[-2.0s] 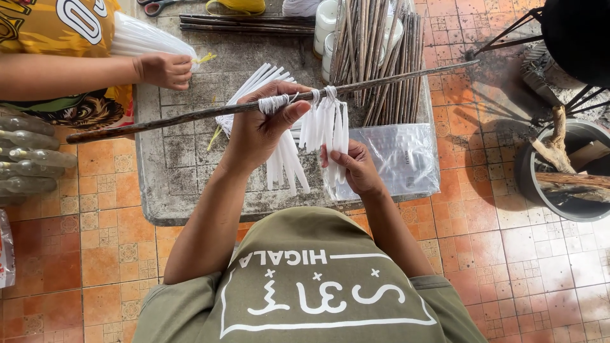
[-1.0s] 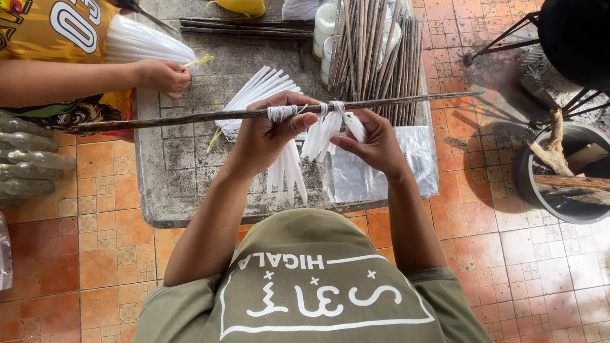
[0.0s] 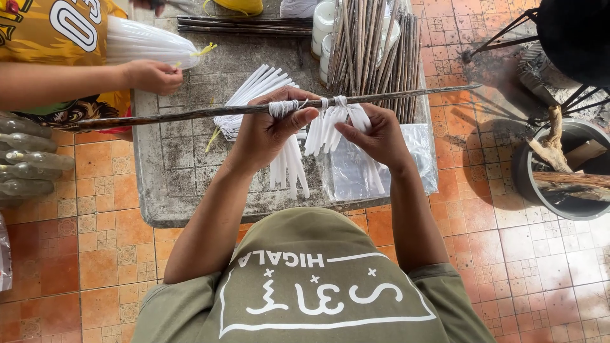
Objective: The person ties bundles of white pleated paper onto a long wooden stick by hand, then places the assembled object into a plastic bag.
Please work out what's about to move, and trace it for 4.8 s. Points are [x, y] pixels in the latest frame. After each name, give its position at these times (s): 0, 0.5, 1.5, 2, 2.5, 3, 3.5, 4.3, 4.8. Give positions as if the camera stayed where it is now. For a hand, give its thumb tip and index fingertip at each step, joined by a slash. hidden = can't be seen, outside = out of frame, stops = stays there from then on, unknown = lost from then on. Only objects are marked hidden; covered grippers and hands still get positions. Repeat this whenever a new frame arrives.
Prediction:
long thin wooden stick: [278, 107] [273, 108] [264, 108] [264, 108] [269, 109] [270, 110] [267, 110] [299, 133] [253, 140]
bunch of white paper sticks with string loops: [313, 139] [314, 138] [309, 137] [314, 139] [309, 143] [308, 144] [308, 145] [290, 133] [248, 164]
left hand: [317, 113]/[318, 102] [309, 112]/[311, 101] [308, 113]/[309, 104] [306, 113]/[307, 104] [308, 113]/[311, 104] [307, 114]/[309, 108] [305, 113]/[307, 107] [306, 130]/[296, 107] [232, 177]/[241, 163]
right hand: [339, 128]/[348, 133] [343, 123]/[352, 120] [347, 121]/[360, 124] [345, 132]/[351, 121] [319, 130]/[333, 128] [317, 129]/[331, 129] [309, 129]/[318, 124] [319, 121]/[298, 88] [265, 109]/[237, 111]

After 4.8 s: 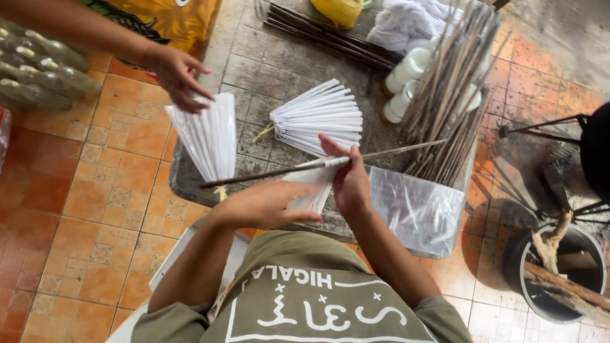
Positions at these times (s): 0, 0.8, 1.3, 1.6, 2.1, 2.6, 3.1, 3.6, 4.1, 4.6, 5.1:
long thin wooden stick: [324, 164] [283, 124] stops
bunch of white paper sticks with string loops: [311, 185] [289, 78] [292, 85] stops
clear plastic bag: [415, 210] [415, 210] [415, 210] [415, 210] [412, 214] [392, 211] [336, 194] [324, 198] [332, 192] [336, 179] [332, 178]
left hand: [321, 213]/[321, 193] [273, 130]/[274, 127] [336, 187]/[346, 176] [340, 196]/[345, 197] [383, 213]/[387, 196] [368, 183]/[359, 177] [346, 174]/[337, 163] [377, 196]/[363, 200] [324, 162]/[309, 175] [325, 188]/[321, 183] [296, 165]/[288, 163]
right hand: [355, 146]/[325, 135] [310, 117]/[307, 113] [328, 179]/[323, 175] [361, 207]/[373, 205] [394, 214]/[394, 218] [390, 215]/[403, 201] [377, 184]/[380, 171] [351, 157]/[344, 174] [365, 155]/[363, 174] [351, 156]/[361, 159] [358, 184]/[371, 181]

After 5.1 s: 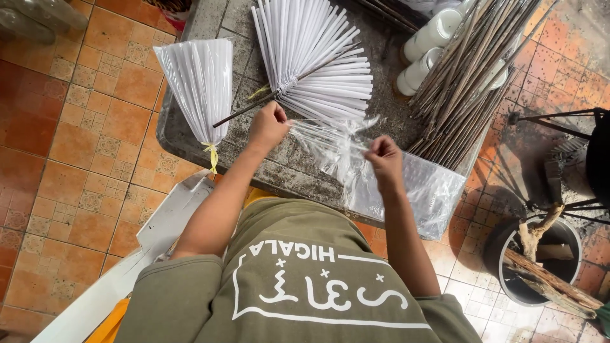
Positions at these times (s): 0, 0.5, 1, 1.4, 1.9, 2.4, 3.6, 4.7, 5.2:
fan-shaped white bundle with yellow tie: [331, 90] [331, 90] [329, 93] [346, 93] [287, 131] [288, 136] [307, 144] [273, 148] [282, 183]
clear plastic bag: [331, 145] [331, 153] [340, 163] [371, 139] [310, 103] [339, 179] [327, 164] [342, 152] [342, 141]
left hand: [294, 126]/[284, 123] [306, 148]/[310, 140] [271, 91]/[266, 81] [312, 108]/[306, 120] [301, 131]/[297, 175] [261, 100]/[305, 93] [265, 127]/[314, 123] [255, 147]/[276, 144] [288, 187]/[298, 181]
right hand: [358, 153]/[373, 151] [349, 180]/[349, 155] [350, 183]/[360, 171] [375, 137]/[388, 128] [300, 112]/[299, 120] [320, 230]/[318, 229] [315, 212]/[314, 213] [326, 178]/[333, 144] [320, 161]/[308, 140]

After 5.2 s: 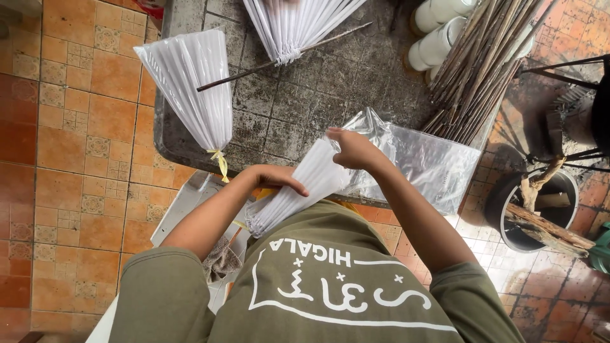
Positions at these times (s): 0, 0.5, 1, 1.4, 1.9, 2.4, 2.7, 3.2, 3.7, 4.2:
fan-shaped white bundle with yellow tie: [300, 186] [303, 172] [366, 132] [368, 126] [350, 126] [361, 124] [334, 120] stops
plastic-wrapped white bundle with yellow tie: [191, 86] [191, 86] [191, 86] [191, 86] [191, 86] [191, 86] [191, 86] [201, 99] [227, 126] [227, 120]
clear plastic bag: [360, 135] [344, 119] [371, 109] [368, 121] [354, 120] [361, 121] [334, 120] stops
left hand: [310, 194]/[316, 181] [323, 157]/[319, 166] [346, 137]/[342, 128] [375, 141]/[378, 113] [312, 143]/[311, 119] [348, 137]/[352, 148] [282, 121]/[273, 114] [249, 170]/[251, 178] [257, 197]/[253, 204] [219, 167]/[204, 167]
right hand: [340, 162]/[324, 137] [340, 168]/[317, 144] [392, 132]/[390, 111] [412, 135]/[409, 109] [393, 124]/[380, 104] [413, 129]/[406, 109] [364, 155]/[359, 139] [295, 184]/[286, 170] [291, 187]/[286, 177] [244, 171]/[258, 155]

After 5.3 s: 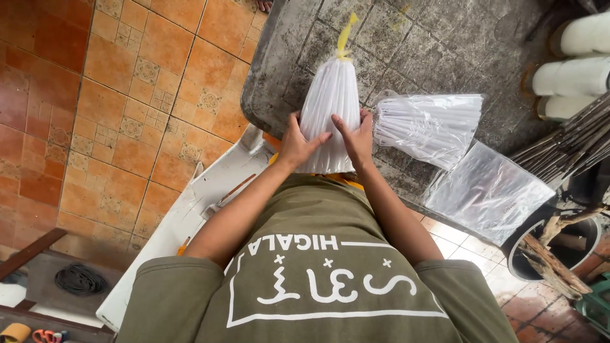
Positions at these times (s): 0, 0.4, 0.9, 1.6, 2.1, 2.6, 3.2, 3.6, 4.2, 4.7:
plastic-wrapped white bundle with yellow tie: [331, 114] [336, 120] [340, 129] [348, 136] [348, 139] [342, 143] [346, 141] [346, 140] [336, 133] [333, 130]
left hand: [331, 133]/[302, 112] [338, 144]/[306, 117] [342, 153]/[309, 127] [351, 162]/[319, 135] [350, 158]/[328, 136] [337, 156]/[323, 136] [336, 151]/[325, 133] [335, 149]/[325, 130] [337, 113]/[318, 105] [339, 110]/[318, 99]
right hand: [331, 115]/[355, 110] [332, 121]/[359, 117] [341, 128]/[362, 124] [356, 136]/[370, 133] [368, 134]/[374, 127] [353, 142]/[368, 129] [359, 141]/[374, 132] [360, 138]/[371, 130] [342, 141]/[360, 125] [342, 135]/[359, 121]

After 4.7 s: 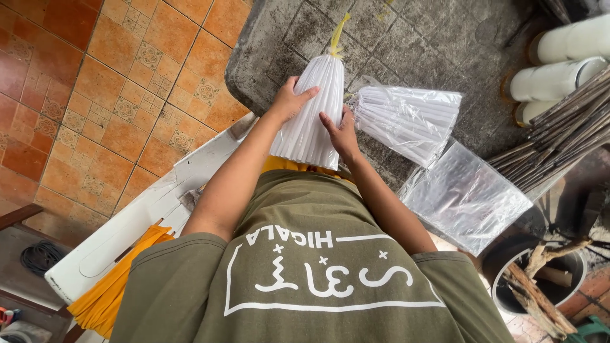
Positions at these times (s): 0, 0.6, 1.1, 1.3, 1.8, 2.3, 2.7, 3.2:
plastic-wrapped white bundle with yellow tie: [313, 112] [311, 115] [289, 120] [224, 95] outside outside outside hidden
left hand: [319, 89]/[301, 80] [305, 113]/[287, 104] [283, 127]/[278, 124] [216, 106]/[218, 92] outside outside outside unknown
right hand: [318, 112]/[338, 105] [322, 112]/[337, 108] [287, 103]/[308, 102] [202, 74]/[254, 63] outside outside outside unknown

